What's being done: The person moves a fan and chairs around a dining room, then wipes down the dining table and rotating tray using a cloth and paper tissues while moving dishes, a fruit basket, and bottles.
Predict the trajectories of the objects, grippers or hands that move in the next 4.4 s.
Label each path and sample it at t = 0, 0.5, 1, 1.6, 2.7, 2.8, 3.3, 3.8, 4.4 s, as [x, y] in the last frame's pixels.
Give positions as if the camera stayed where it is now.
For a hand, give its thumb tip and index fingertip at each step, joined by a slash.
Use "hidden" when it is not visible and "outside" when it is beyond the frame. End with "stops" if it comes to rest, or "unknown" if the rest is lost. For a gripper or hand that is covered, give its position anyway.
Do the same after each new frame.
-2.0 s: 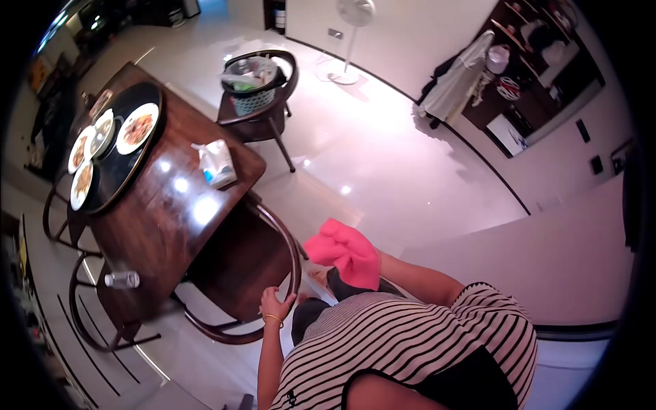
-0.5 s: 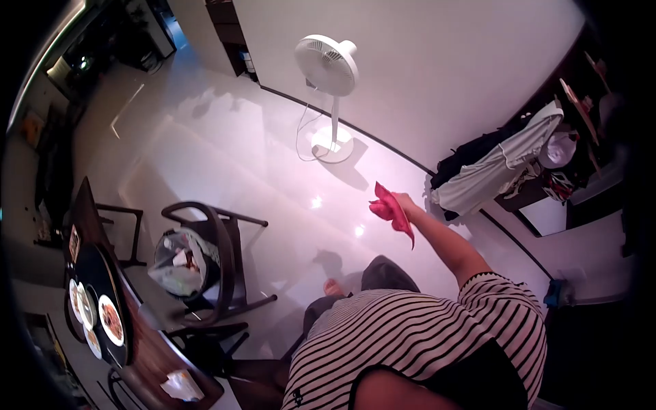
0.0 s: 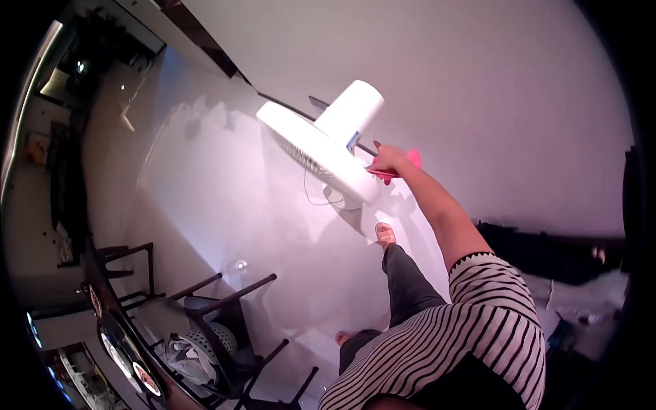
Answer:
pink cloth: [395, 167] [377, 158] hidden hidden [490, 298] [480, 312] [360, 359] [260, 365] [252, 359]
white pedestal fan: [328, 147] [328, 174] [382, 205] [478, 233] [508, 231] stops
mesh waste bin with plastic liner: [201, 355] [201, 355] [201, 355] [201, 355] [201, 355] [201, 355] [201, 355] [210, 341] [183, 348]
left hand: [362, 328]/[353, 322] [368, 346]/[359, 347] [327, 365]/[324, 363] [382, 383]/[378, 380] outside outside [234, 386]/[235, 383] [230, 358]/[237, 358] [205, 369]/[206, 369]
right hand: [372, 170]/[374, 153] [349, 158]/[351, 145] [397, 188]/[400, 176] [475, 240]/[476, 233] [492, 299]/[492, 292] [480, 315]/[480, 309] [358, 355]/[351, 353] [247, 362]/[254, 359] [239, 348]/[243, 349]

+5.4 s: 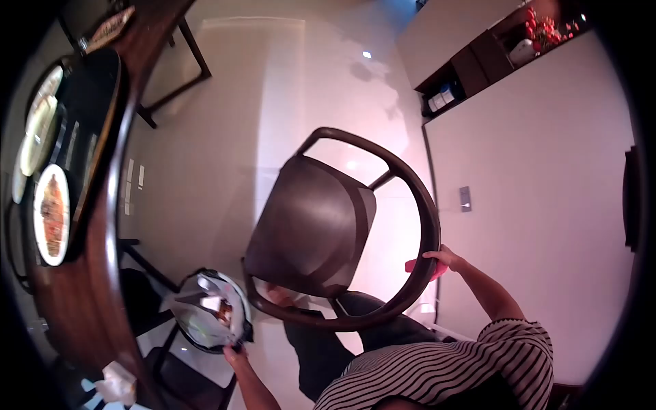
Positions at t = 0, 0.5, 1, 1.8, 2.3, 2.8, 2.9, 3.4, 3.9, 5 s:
pink cloth: [428, 268] [413, 256] [432, 273] [484, 275] [483, 269] [484, 266] [481, 268] [450, 305] [417, 296] [394, 345]
white power plug with cord: [474, 215] [474, 215] [474, 215] [474, 215] [474, 215] [474, 215] [474, 215] [447, 188] [419, 202] [502, 382]
mesh waste bin with plastic liner: [212, 311] [204, 299] [215, 309] stops
dark wooden armchair: [323, 228] [313, 226] [327, 232] [419, 158] [444, 120] [449, 127] stops
left hand: [229, 342]/[229, 339] [221, 312]/[224, 311] [390, 280]/[377, 261] [460, 108]/[458, 116] [481, 96]/[474, 101] [484, 101]/[480, 107] [482, 102]/[478, 107] [440, 187]/[439, 184] [412, 196]/[409, 193] [507, 382]/[506, 380]
right hand: [424, 255]/[425, 252] [426, 254]/[427, 248] [428, 257]/[424, 252] [487, 268]/[481, 272] [487, 265]/[481, 268] [489, 264]/[483, 267] [486, 267]/[480, 269] [454, 303]/[447, 307] [424, 296]/[413, 304] [391, 357]/[384, 351]

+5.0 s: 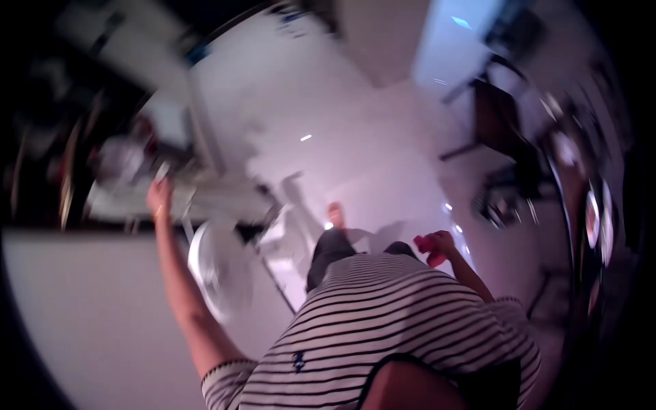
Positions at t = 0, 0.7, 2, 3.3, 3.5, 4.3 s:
pink cloth: [429, 249] [453, 206] [299, 167] [379, 212] [390, 254] [295, 296]
dark wooden armchair: [499, 115] [499, 115] [482, 140] [424, 209] [429, 237] [358, 351]
left hand: [167, 178]/[166, 181] [361, 120]/[364, 117] [460, 140]/[462, 142] [430, 134]/[431, 132] [444, 167]/[446, 162] [362, 321]/[368, 317]
right hand: [429, 236]/[431, 238] [460, 191]/[457, 203] [296, 173]/[289, 170] [387, 215]/[379, 221] [392, 251]/[387, 256] [305, 310]/[302, 302]

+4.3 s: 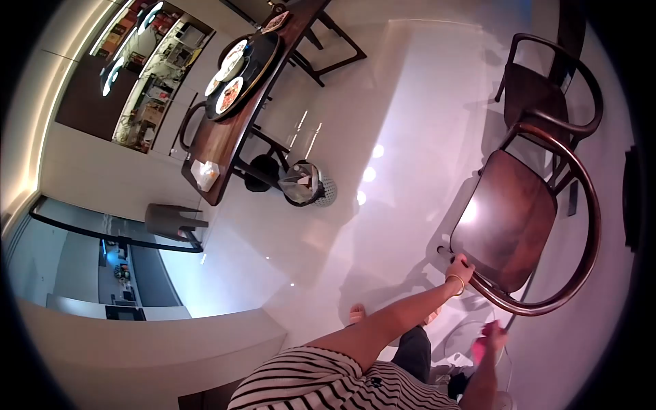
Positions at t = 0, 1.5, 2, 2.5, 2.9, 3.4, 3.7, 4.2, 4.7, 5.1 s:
pink cloth: [486, 341] outside [300, 13] [295, 22] [297, 17] [310, 5] [310, 5] [309, 6] [302, 7] [278, 23]
left hand: [470, 266]/[464, 262] [303, 17]/[304, 11] [280, 21]/[281, 20] [278, 29]/[278, 32] [277, 29]/[275, 29] [283, 26]/[281, 29] [287, 29]/[285, 30] [278, 26]/[278, 30] [255, 37]/[258, 42] [258, 32]/[262, 39]
right hand: [495, 321]/[490, 327] outside unknown

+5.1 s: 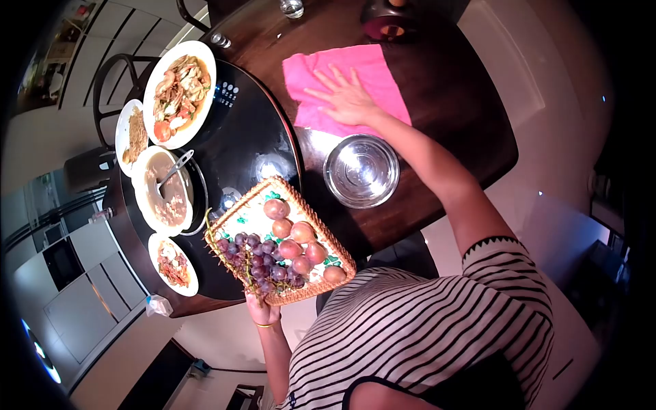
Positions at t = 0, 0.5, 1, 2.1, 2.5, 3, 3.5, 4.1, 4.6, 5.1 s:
pink cloth: [345, 89] [348, 86] [297, 54] [440, 130] [477, 145] [478, 143] [432, 183] [412, 204] [424, 182] [259, 154]
square wicker fruit basket: [280, 242] [280, 234] [268, 227] [346, 153] [369, 226] [374, 199] [372, 96] stops
round steel plate: [361, 171] [361, 171] [361, 171] [361, 171] [372, 163] [387, 151] [405, 137] [408, 136] hidden hidden
left hand: [253, 289]/[254, 267] [260, 279]/[256, 260] [255, 280]/[252, 261] [299, 200]/[301, 184] [335, 253]/[333, 238] [356, 233]/[355, 224] [364, 141]/[352, 133] [308, 247]/[307, 236] [317, 262]/[319, 254] [256, 302]/[254, 296]
right hand: [324, 110]/[312, 87] [322, 102]/[318, 73] [265, 59]/[261, 40] [406, 145]/[400, 125] [456, 147]/[455, 125] [455, 149]/[455, 127] [414, 193]/[410, 171] [424, 197]/[420, 176] [428, 192]/[431, 179] [264, 152]/[245, 134]

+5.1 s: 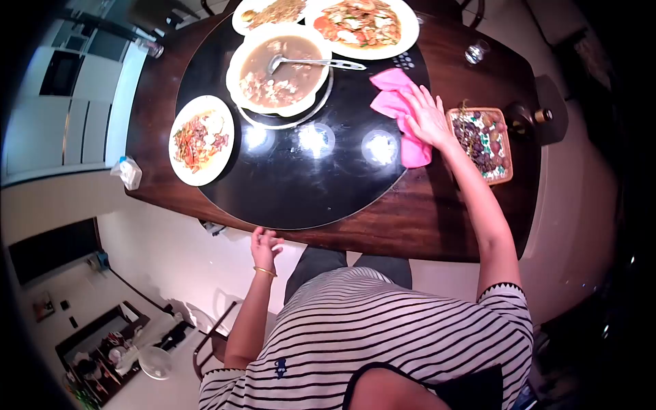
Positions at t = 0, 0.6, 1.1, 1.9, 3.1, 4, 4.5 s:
pink cloth: [403, 115] [348, 116] [271, 163] [370, 145] [311, 139] [275, 167] [272, 163]
left hand: [266, 232]/[264, 226] [249, 212]/[252, 215] [249, 213]/[252, 215] [249, 210]/[250, 213] [258, 212]/[259, 217] [188, 185]/[189, 177] [186, 181]/[184, 167]
right hand: [409, 117]/[407, 94] [336, 108]/[336, 87] [259, 167]/[254, 143] [362, 138]/[366, 114] [293, 125]/[301, 99] [268, 173]/[260, 150] [269, 172]/[261, 148]

